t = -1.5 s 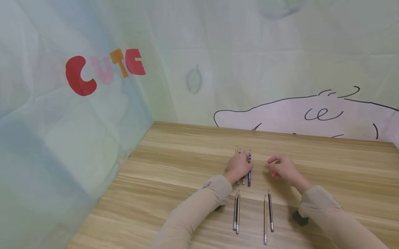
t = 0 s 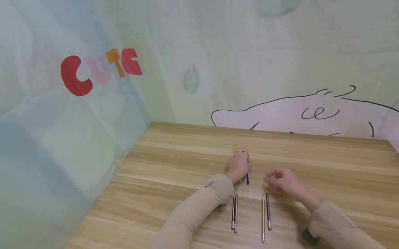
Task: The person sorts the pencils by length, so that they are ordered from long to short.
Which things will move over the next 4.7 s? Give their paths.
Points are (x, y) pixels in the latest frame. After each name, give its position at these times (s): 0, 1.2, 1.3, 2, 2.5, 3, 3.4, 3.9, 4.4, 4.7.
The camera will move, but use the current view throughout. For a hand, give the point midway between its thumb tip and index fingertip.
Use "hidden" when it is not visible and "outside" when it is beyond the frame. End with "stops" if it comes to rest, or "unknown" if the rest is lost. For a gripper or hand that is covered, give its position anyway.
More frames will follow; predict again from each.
black pencil with eraser: (268, 210) (268, 210) (268, 210) (268, 210) (268, 210) (268, 210) (268, 210) (267, 212) (264, 221) (264, 221)
left hand: (240, 164) (239, 167) (240, 169) (236, 179) (234, 188) (232, 195) (233, 199) (234, 202) stops
right hand: (257, 177) (257, 189) (258, 190) (258, 197) (256, 202) (252, 205) (249, 206) (248, 206) stops

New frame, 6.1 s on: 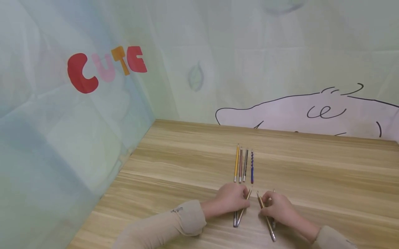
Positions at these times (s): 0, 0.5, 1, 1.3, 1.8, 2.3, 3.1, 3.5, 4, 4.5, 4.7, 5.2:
gold pencil with eraser: (266, 216) (266, 204) (265, 189) (265, 185) (266, 184) (267, 178) (263, 166) (260, 164) (259, 165) (257, 168) stops
gold pencil with eraser: (245, 206) (248, 194) (253, 187) (254, 185) (256, 185) (254, 183) (250, 182) (249, 182) stops
left hand: (240, 200) (242, 187) (247, 179) (248, 178) (249, 177) (247, 175) (242, 174) (241, 174) stops
right hand: (252, 206) (254, 193) (255, 180) (255, 177) (256, 176) (258, 172) (254, 159) (252, 157) (251, 158) (249, 160) stops

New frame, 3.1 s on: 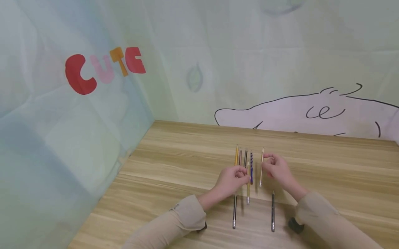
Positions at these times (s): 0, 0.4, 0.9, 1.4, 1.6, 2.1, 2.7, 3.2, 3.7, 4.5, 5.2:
gold pencil with eraser: (262, 167) (258, 165) (257, 166) (255, 168) (253, 168) (254, 168) (255, 168) (259, 172) stops
gold pencil with eraser: (249, 183) (248, 183) (245, 182) (245, 182) (245, 182) (245, 181) (245, 180) (245, 178) (245, 174) (257, 166) (264, 166)
left hand: (241, 175) (240, 175) (238, 174) (238, 174) (238, 174) (238, 173) (238, 173) (237, 170) (238, 167) (250, 161) (256, 161)
right hand: (254, 160) (251, 158) (250, 159) (248, 161) (248, 162) (248, 162) (248, 162) (248, 162) (251, 164) (265, 167) (267, 172)

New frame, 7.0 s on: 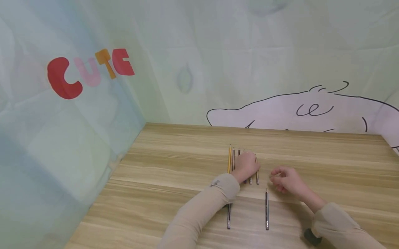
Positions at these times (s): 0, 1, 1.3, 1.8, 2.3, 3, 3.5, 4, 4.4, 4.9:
left hand: (248, 166) (246, 165) (244, 169) (235, 182) (228, 193) (224, 206) stops
right hand: (262, 175) (262, 181) (261, 184) (259, 193) (257, 197) (256, 198) (256, 199) stops

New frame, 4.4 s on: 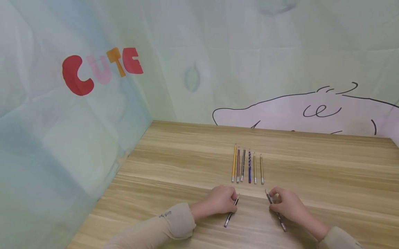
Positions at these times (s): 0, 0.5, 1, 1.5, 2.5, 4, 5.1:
black pencil with eraser: (276, 210) (275, 210) (276, 210) (275, 202) (266, 191) (262, 188) (269, 169)
short black pencil with eraser: (233, 210) (232, 210) (233, 207) (237, 200) (254, 191) (256, 190) (253, 187)
left hand: (227, 205) (228, 206) (229, 204) (232, 194) (246, 187) (249, 185) (246, 181)
right hand: (260, 201) (260, 201) (262, 202) (262, 193) (257, 185) (253, 182) (261, 163)

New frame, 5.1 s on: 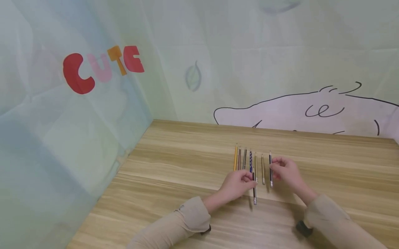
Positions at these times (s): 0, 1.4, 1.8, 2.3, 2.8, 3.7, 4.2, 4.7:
short black pencil with eraser: (254, 187) (253, 186) (253, 186) (255, 185) (262, 176) (272, 170) (274, 168) (276, 170)
left hand: (247, 181) (246, 180) (246, 180) (248, 179) (254, 171) (264, 166) stops
right hand: (262, 163) (258, 164) (258, 165) (260, 164) (267, 164) (278, 170) stops

